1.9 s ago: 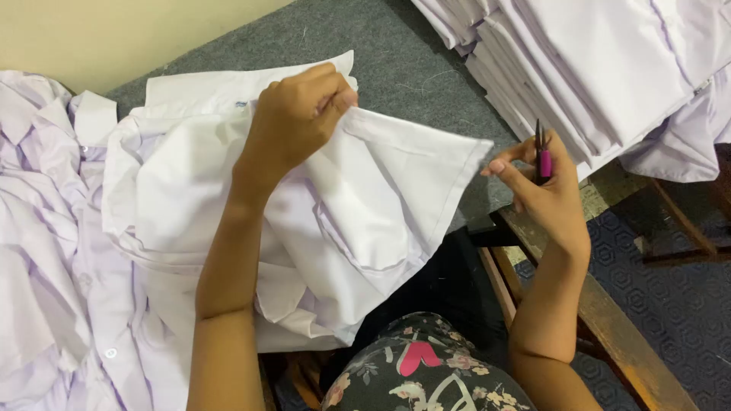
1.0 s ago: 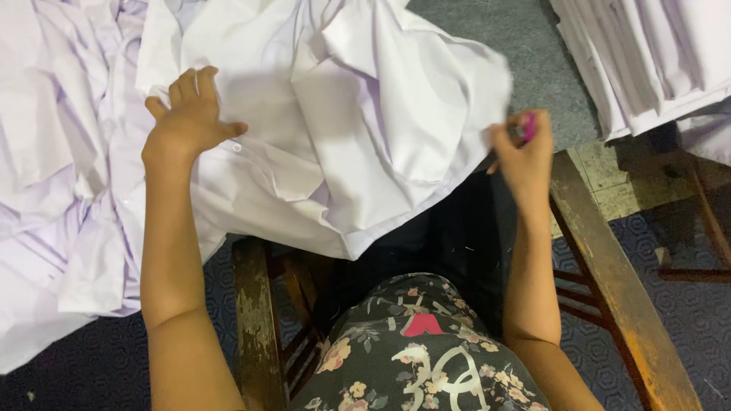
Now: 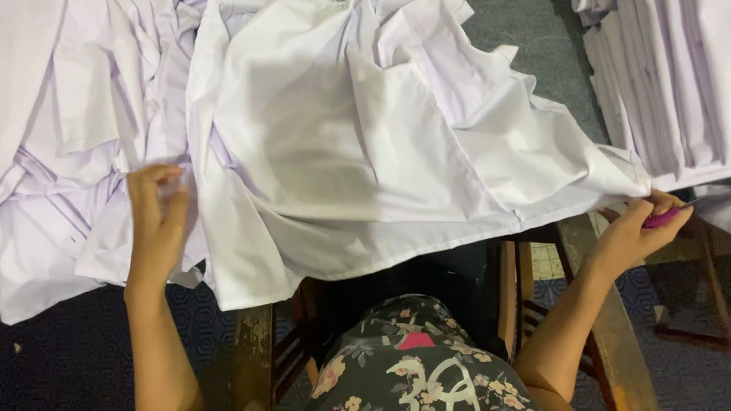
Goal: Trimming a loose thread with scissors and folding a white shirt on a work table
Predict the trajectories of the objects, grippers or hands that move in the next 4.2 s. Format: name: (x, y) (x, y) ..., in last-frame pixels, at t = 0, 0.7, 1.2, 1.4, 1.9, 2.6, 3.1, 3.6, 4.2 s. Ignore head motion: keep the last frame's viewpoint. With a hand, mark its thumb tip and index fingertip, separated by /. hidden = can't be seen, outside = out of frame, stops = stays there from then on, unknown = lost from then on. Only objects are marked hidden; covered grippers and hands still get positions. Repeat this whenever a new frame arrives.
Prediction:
white shirt with pocket badge: (371, 143) (388, 113) (401, 99) (399, 98) (399, 96) (397, 60) outside (335, 6) (306, 19)
pink-handled thread snips: (662, 216) (598, 85) (439, 108) (445, 116) (459, 140) outside outside (526, 70) (528, 87)
left hand: (181, 193)/(180, 173) (304, 125)/(298, 69) (437, 191)/(432, 147) (439, 196)/(437, 154) (318, 114)/(308, 83) (322, 81)/(319, 75) outside (260, 160)/(246, 117) (202, 134)/(210, 130)
right hand: (643, 207)/(668, 195) (570, 65)/(600, 72) (409, 126)/(431, 103) (408, 130)/(437, 110) (418, 146)/(449, 145) outside outside (504, 83)/(534, 82) (473, 36)/(461, 24)

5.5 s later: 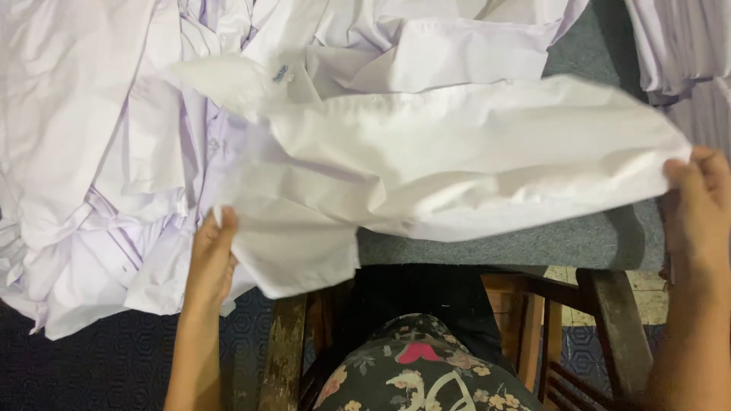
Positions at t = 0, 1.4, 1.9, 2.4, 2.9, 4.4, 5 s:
white shirt with pocket badge: (417, 126) (406, 100) (430, 151) (426, 153) (433, 148) (440, 143) (440, 152)
left hand: (229, 208)/(246, 200) (251, 153)/(220, 137) (265, 256)/(260, 228) (308, 179)/(309, 113) (350, 75)/(381, 49) (273, 181)/(252, 156) (233, 200)/(241, 219)
right hand: (671, 167)/(682, 163) (631, 135)/(645, 123) (623, 225)/(641, 219) (630, 185)/(636, 171) (634, 216)/(615, 211) (643, 173)/(666, 143) (662, 172)/(670, 198)

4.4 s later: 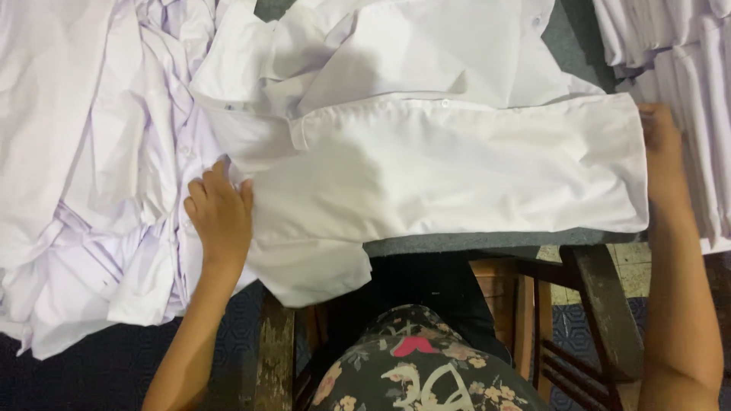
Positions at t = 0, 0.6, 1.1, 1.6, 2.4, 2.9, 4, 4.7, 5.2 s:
white shirt with pocket badge: (411, 131) (411, 140) (414, 145) (419, 141) (396, 138) (396, 138) (391, 95) (422, 179) (424, 171)
left hand: (246, 181)/(220, 158) (203, 204)/(214, 222) (215, 217)/(214, 205) (301, 220)/(314, 211) (275, 156)/(261, 131) (263, 67)/(273, 50) (155, 63)/(124, 61) (268, 144)/(277, 133) (398, 94)/(390, 70)
right hand: (611, 145)/(631, 113) (629, 142)/(639, 167) (632, 147)/(640, 146) (618, 138)/(632, 135) (412, 232)/(410, 243) (508, 49)/(505, 62) outside (619, 87)/(614, 92) (642, 69)/(640, 70)

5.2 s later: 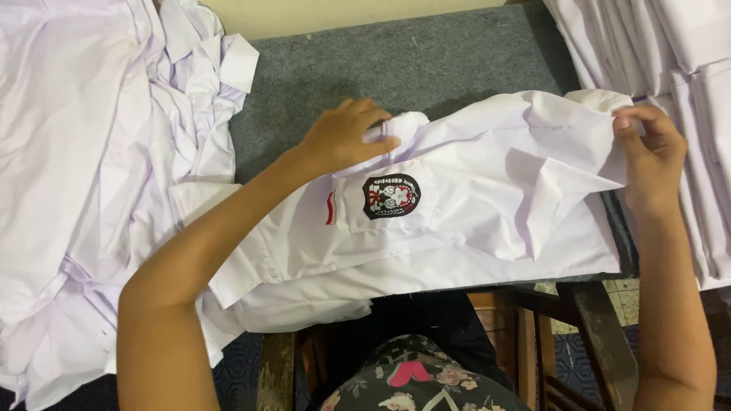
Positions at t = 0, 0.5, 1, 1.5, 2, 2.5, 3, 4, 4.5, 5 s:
white shirt with pocket badge: (423, 211) (418, 189) (414, 185) (402, 164) (394, 164) (396, 170) (405, 171) (400, 172) stops
left hand: (396, 144)/(388, 119) outside/(278, 10) (261, 53)/(240, 50) (245, 19)/(227, 8) (278, 104)/(275, 74) (209, 136)/(222, 108) (305, 254)/(313, 247) (222, 168)/(227, 161) (225, 168)/(166, 128) (299, 128)/(283, 104)
right hand: (621, 118)/(620, 119) (612, 112)/(608, 108) (570, 89)/(587, 72) (540, 17)/(557, 11) (493, 77)/(489, 52) (570, 110)/(582, 72) (564, 125)/(587, 113) (557, 126)/(559, 115) (561, 142)/(569, 120) (472, 139)/(463, 117)

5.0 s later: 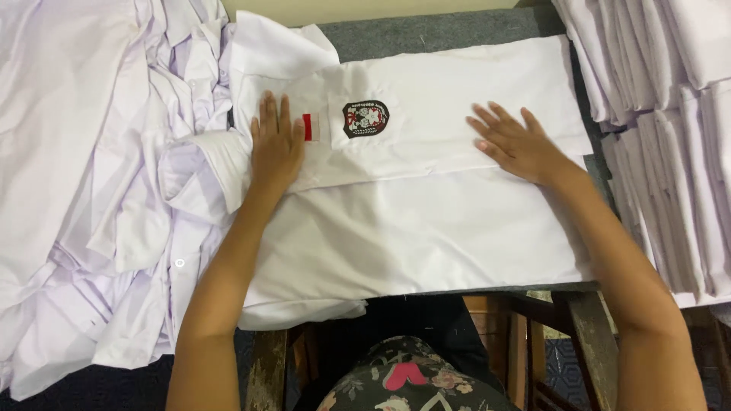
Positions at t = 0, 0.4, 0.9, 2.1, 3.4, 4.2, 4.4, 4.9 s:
white shirt with pocket badge: (400, 174) (400, 174) (400, 174) (400, 174) (400, 174) (364, 183) stops
pink-handled thread snips: hidden hidden hidden hidden hidden (569, 213) (569, 213) (647, 223)
left hand: (300, 123)/(285, 97) (315, 115)/(302, 85) (309, 108)/(310, 83) (293, 108)/(306, 86) (320, 100)/(337, 82) (544, 291)/(530, 260) (523, 237)/(516, 226) (523, 241)/(524, 234)
right hand: (476, 143)/(467, 120) (519, 122)/(519, 89) (343, 112)/(338, 88) (372, 53)/(375, 58) (422, 74)/(416, 74) (521, 253)/(529, 230) (582, 200)/(583, 188) (635, 224)/(638, 227)

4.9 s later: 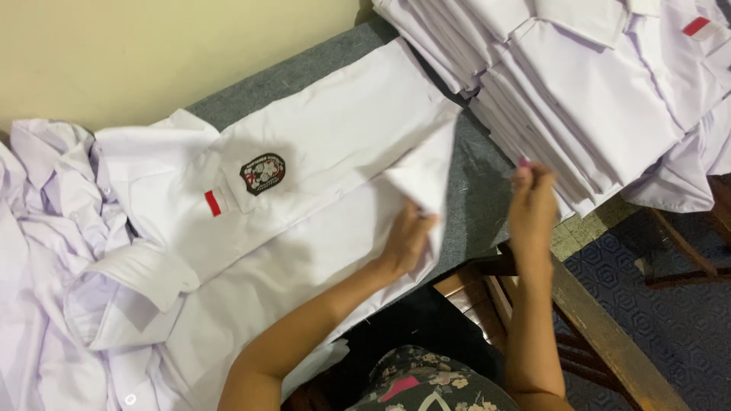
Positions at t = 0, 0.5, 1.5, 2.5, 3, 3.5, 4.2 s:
white shirt with pocket badge: (291, 228) (314, 217) stops
pink-handled thread snips: (523, 167) (350, 123) (276, 103) (264, 105) (269, 111) (259, 105) (250, 111)
left hand: (440, 226)/(442, 217) (248, 152)/(265, 134) (250, 117)/(243, 122) (249, 111)/(243, 119) (244, 116)/(243, 120) (241, 112)/(240, 119) (230, 116)/(239, 117)
right hand: (520, 169)/(525, 171) (322, 146)/(332, 114) (275, 114)/(275, 106) (265, 113)/(262, 104) (263, 126)/(270, 120) (255, 113)/(260, 108) (253, 120)/(263, 120)

